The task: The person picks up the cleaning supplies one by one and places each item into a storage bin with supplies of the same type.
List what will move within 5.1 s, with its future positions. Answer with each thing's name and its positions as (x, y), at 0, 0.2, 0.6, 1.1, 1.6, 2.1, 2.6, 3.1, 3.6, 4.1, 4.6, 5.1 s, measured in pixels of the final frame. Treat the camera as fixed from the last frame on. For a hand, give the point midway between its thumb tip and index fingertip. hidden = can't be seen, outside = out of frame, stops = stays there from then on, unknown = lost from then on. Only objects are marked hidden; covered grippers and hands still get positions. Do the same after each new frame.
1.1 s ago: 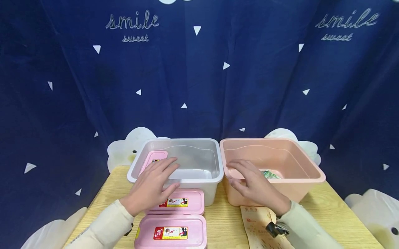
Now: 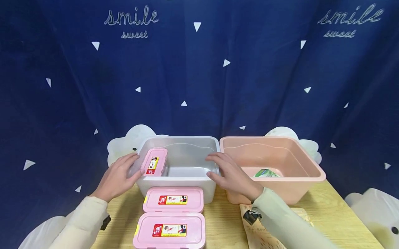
right hand: (209, 166) (204, 164) (196, 166) (189, 168) (186, 169) (190, 168) (195, 175) (194, 187) (200, 199) (201, 217) (200, 226) (193, 235)

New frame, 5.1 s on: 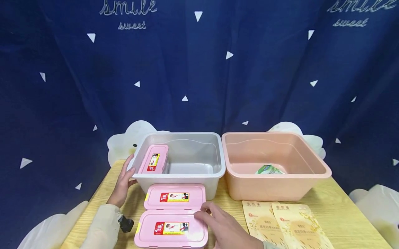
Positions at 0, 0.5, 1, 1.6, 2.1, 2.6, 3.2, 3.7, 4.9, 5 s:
laundry pod box with pink lid: (171, 230) (172, 231) (170, 232) (169, 232) (173, 235) (172, 235) (173, 235) (179, 232) (207, 214) (210, 210)
right hand: (196, 234) (193, 231) (192, 231) (186, 230) (188, 232) (187, 233) (189, 232) (194, 229) (223, 211) (227, 208)

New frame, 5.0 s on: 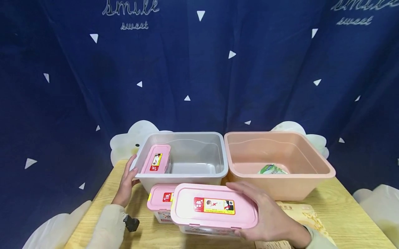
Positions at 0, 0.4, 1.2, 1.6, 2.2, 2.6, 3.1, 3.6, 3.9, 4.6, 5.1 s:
laundry pod box with pink lid: (214, 210) (222, 197) (214, 169) (203, 157) (194, 149) (194, 146) (191, 146) (188, 145) stops
right hand: (231, 208) (239, 195) (232, 166) (220, 153) (209, 145) (208, 143) (204, 141) (200, 139) (198, 137) stops

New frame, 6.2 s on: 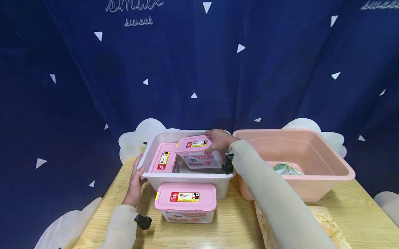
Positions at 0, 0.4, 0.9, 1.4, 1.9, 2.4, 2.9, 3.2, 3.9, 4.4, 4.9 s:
right hand: (206, 145) (207, 146) (208, 147) (207, 144) (209, 141) (214, 145) (221, 152) (218, 158) (213, 183) (211, 199) (208, 207)

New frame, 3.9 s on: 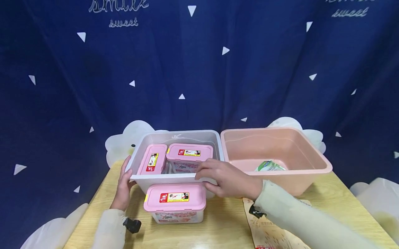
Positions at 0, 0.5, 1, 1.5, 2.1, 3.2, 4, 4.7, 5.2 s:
right hand: (201, 181) (200, 197) (197, 205) (196, 206) (191, 205) stops

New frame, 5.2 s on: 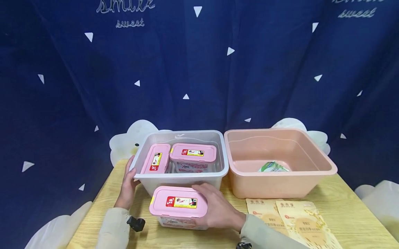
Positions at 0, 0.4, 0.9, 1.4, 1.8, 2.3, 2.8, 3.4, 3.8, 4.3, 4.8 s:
laundry pod box with pink lid: (181, 207) (189, 208) (201, 202) (210, 175) (209, 153) (205, 151) (199, 142) (189, 147) (189, 150) (189, 155) (188, 158)
right hand: (194, 203) (202, 203) (216, 198) (225, 170) (224, 147) (218, 144) (212, 135) (199, 138) (197, 140) (197, 146) (195, 151)

